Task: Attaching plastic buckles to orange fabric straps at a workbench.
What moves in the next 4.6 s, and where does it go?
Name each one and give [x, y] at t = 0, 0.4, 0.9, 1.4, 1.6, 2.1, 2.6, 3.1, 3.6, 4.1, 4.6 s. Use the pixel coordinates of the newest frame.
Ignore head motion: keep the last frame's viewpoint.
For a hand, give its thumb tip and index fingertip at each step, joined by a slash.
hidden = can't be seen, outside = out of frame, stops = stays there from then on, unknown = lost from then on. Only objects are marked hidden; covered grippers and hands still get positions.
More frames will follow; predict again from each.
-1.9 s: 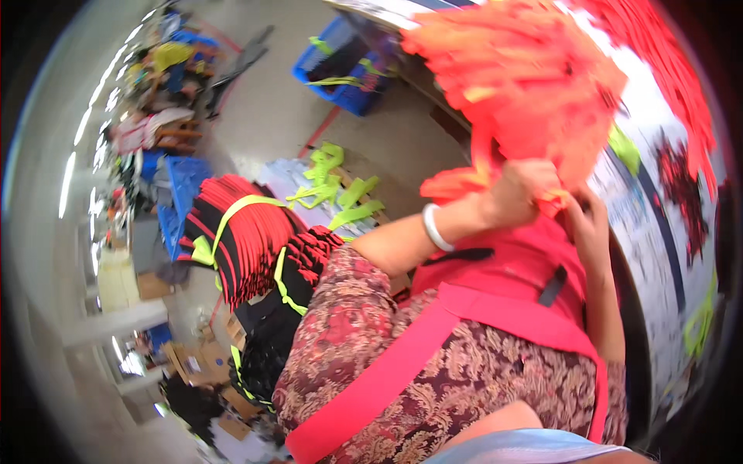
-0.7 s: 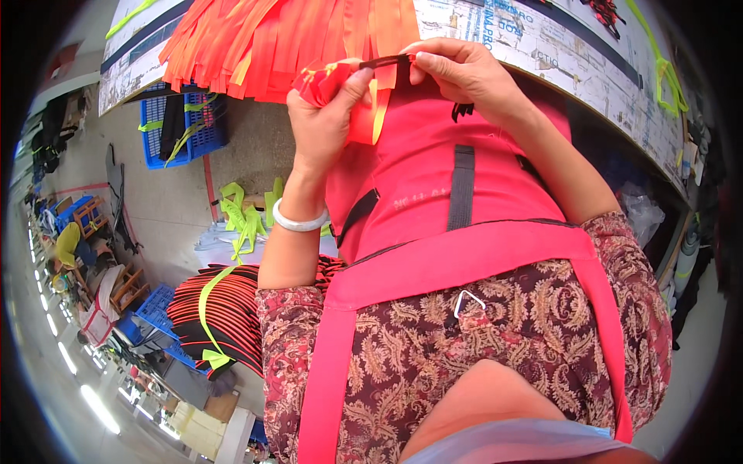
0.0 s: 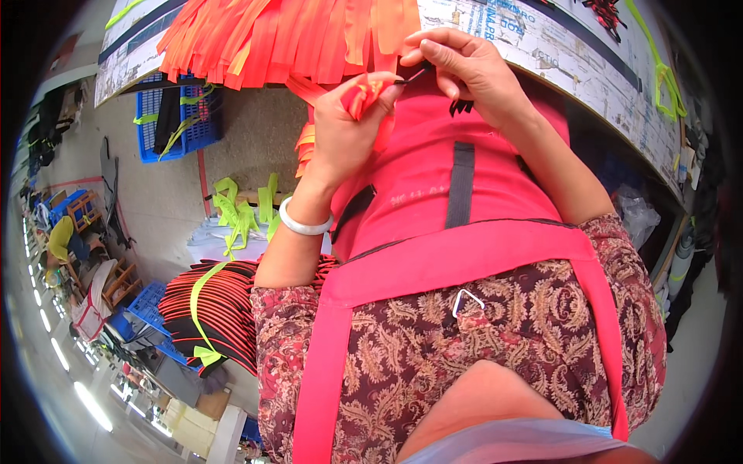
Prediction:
bundle of orange straps: [362, 97] [339, 84] [356, 88] [355, 89] [347, 89] [316, 86] [317, 86] [335, 93] [341, 104] [350, 108] [341, 103]
black plastic buckle: [416, 72] [422, 94] [428, 96] [429, 101] [423, 104] [392, 114] [390, 126] [420, 88] [414, 101] [409, 114] [403, 128]
handful of black buckles: [461, 106] [468, 117] [458, 119] [459, 118] [455, 124] [447, 128] [452, 132] [442, 129] [438, 96] stops
left hand: [396, 91]/[397, 77] [384, 79]/[392, 75] [395, 81]/[404, 81] [391, 85]/[400, 87] [388, 83]/[394, 84] [362, 84]/[367, 75] [363, 90]/[373, 85] [380, 98]/[383, 91] [382, 102]/[386, 88] [387, 100]/[389, 88] [380, 100]/[384, 86]
right hand: [427, 44]/[409, 42] [421, 59]/[398, 58] [416, 68]/[401, 66] [400, 68]/[400, 74] [402, 69]/[402, 75] [404, 79]/[397, 77] [396, 97]/[397, 96] [398, 81]/[393, 80] [392, 109]/[385, 87] [392, 105]/[388, 87] [384, 106]/[390, 90]

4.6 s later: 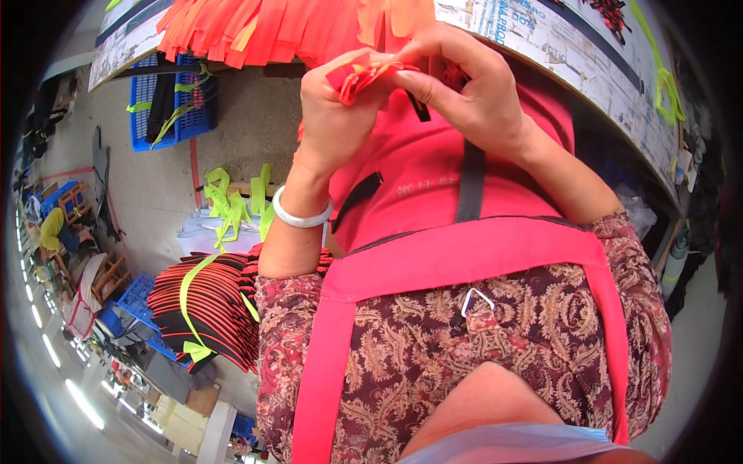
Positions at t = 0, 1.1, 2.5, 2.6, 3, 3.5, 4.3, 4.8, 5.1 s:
bundle of orange straps: [354, 79] [249, 53] [321, 27] [328, 29] [344, 36] [337, 40] [370, 58] [332, 47] [355, 49]
orange fabric strap: hidden hidden [392, 91] [394, 95] [391, 97] [370, 91] hidden hidden hidden
black plastic buckle: [419, 107] outside hidden hidden hidden hidden hidden hidden hidden
black plastic buckle: hidden hidden hidden hidden hidden hidden hidden [433, 79] [449, 75]
handful of black buckles: [455, 77] hidden hidden hidden [437, 22] hidden hidden [451, 88] [465, 101]
left hand: [395, 77]/[400, 64] [280, 26]/[290, 28] [355, 28]/[362, 26] [376, 39]/[372, 31] [378, 40]/[390, 44] [380, 53]/[378, 43] [385, 55]/[381, 53] [364, 46]/[373, 49] [391, 54]/[396, 55]
right hand: [401, 82]/[409, 66] outside [392, 27]/[389, 36] [391, 31]/[386, 35] [394, 34]/[384, 30] [394, 46]/[393, 43] [398, 57]/[397, 66] [428, 52]/[406, 60] [436, 51]/[411, 53]

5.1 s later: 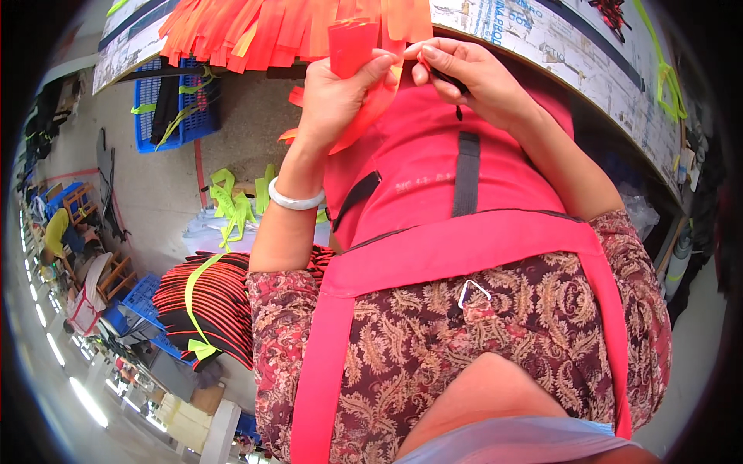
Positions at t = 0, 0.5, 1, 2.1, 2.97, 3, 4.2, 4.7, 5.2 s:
bundle of orange straps: [351, 53] [354, 57] [375, 62] [333, 57] [317, 59] [316, 61] [344, 69] [355, 62] [357, 65]
black plastic buckle: [443, 77] [424, 60] [420, 69] [406, 91] [384, 103] [383, 104] [392, 92] stops
handful of black buckles: [460, 102] hidden hidden [474, 100] hidden hidden [438, 70] [442, 64] [439, 63]
left hand: [386, 57]/[391, 58] [391, 63]/[399, 57] [400, 72]/[406, 69] [371, 61]/[376, 52] [359, 71]/[371, 68] [359, 71]/[371, 68] [378, 79]/[379, 67] [386, 74]/[390, 56] [382, 72]/[388, 54]
right hand: [430, 53]/[406, 55] [416, 64]/[413, 59] [424, 76]/[423, 66] [428, 100]/[430, 94] [394, 66]/[391, 70] [393, 67]/[390, 71] [392, 79]/[387, 60] [395, 70]/[391, 55] [393, 72]/[393, 57]

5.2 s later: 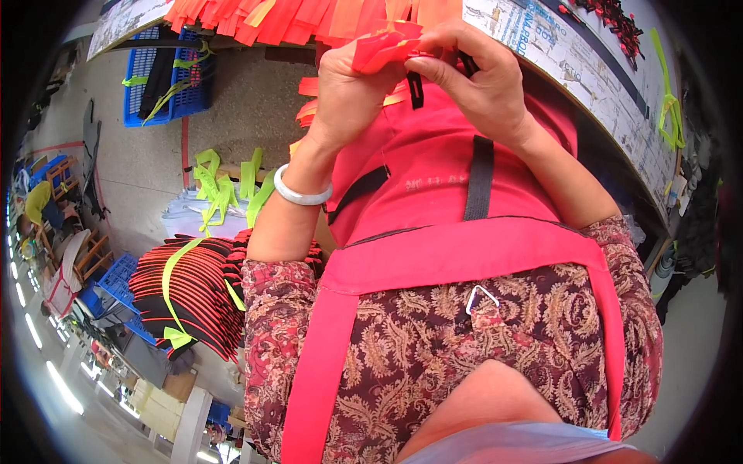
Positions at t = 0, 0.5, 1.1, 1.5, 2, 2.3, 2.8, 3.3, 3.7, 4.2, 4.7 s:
bundle of orange straps: [380, 52] [379, 49] [371, 37] [244, 40] [331, 32] [368, 46] [348, 36] [351, 53] [366, 47] [373, 51] [378, 55]
black plastic buckle: [416, 89] [410, 88] [417, 87] [359, 70] hidden hidden hidden hidden hidden hidden hidden
black plastic buckle: hidden hidden hidden hidden hidden hidden hidden hidden hidden [471, 75] [468, 106]
handful of black buckles: [468, 64] [467, 63] [471, 57] hidden hidden hidden hidden hidden [452, 108] [467, 103] hidden
left hand: [405, 64]/[415, 46] [408, 61]/[416, 44] [407, 53]/[412, 38] [298, 17]/[298, 12] [376, 43]/[375, 42] [412, 67]/[418, 65] [392, 48]/[391, 41] [398, 56]/[392, 60] [405, 46]/[404, 52] [408, 62]/[409, 60] [412, 76]/[416, 73]
right hand: [418, 65]/[420, 50] [413, 64]/[418, 49] [418, 57]/[420, 48] [365, 44]/[361, 33] [372, 5]/[362, 1] [405, 7]/[393, 16] [408, 47]/[406, 46] [410, 57]/[407, 59] [418, 48]/[410, 59] [458, 34]/[431, 38] [445, 72]/[432, 95]

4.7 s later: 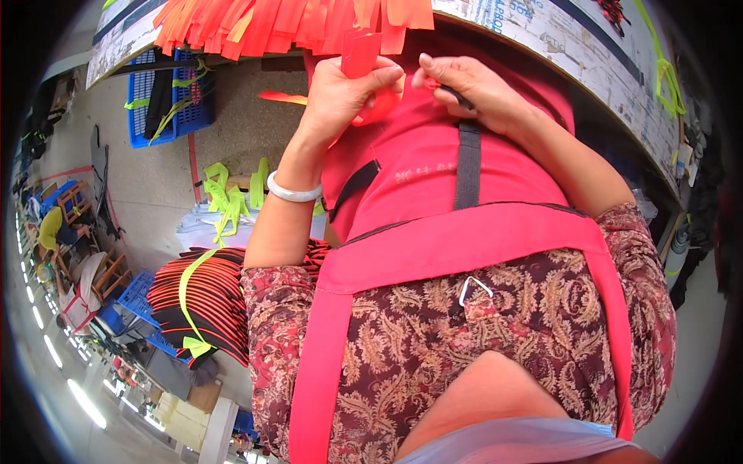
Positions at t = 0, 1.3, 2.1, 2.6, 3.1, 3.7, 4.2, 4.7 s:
bundle of orange straps: [359, 56] [366, 52] [324, 49] [330, 44] [347, 67] [358, 66] [351, 67] [346, 71]
black plastic buckle: [453, 94] [429, 81] [383, 93] [387, 82] [410, 88] [414, 91] [405, 90] [402, 97]
handful of black buckles: hidden [453, 105] [452, 97] [444, 92] hidden hidden hidden hidden
left hand: [394, 71]/[398, 68] [391, 67]/[398, 61] [365, 57]/[378, 53] [380, 60]/[383, 55] [384, 72]/[389, 56] [394, 76]/[396, 64] [379, 71]/[388, 59] [385, 76]/[384, 63]
right hand: [425, 63]/[417, 88] [406, 54]/[406, 62] [401, 62]/[396, 63] [400, 54]/[397, 56] [397, 73]/[391, 55] [400, 74]/[396, 58] [396, 73]/[394, 57] [389, 81]/[393, 63]

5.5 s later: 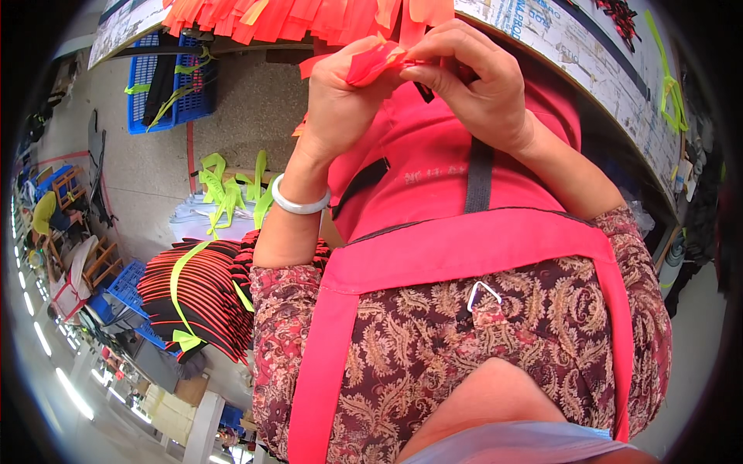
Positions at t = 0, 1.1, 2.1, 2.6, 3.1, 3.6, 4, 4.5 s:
bundle of orange straps: [370, 64] [374, 56] [457, 91] [458, 101] [458, 90] [461, 88] [443, 23] outside
orange fabric strap: hidden hidden [503, 61] [485, 63] [485, 67] [478, 57] [470, 47] [458, 32]
black plastic buckle: [424, 90] [418, 92] [499, 65] [487, 73] [484, 58] [473, 49] [490, 60] [450, 78]
left hand: [407, 75]/[409, 62] [404, 71]/[413, 63] [488, 48]/[495, 53] [479, 52]/[489, 55] [474, 39]/[484, 40] [481, 36]/[489, 36] [488, 36]/[488, 36] outside
right hand: [415, 73]/[417, 57] [411, 75]/[415, 59] [500, 35]/[500, 45] [489, 41]/[488, 51] [487, 28]/[489, 34] [489, 14]/[493, 21] [497, 44]/[492, 45] [450, 59]/[441, 44]

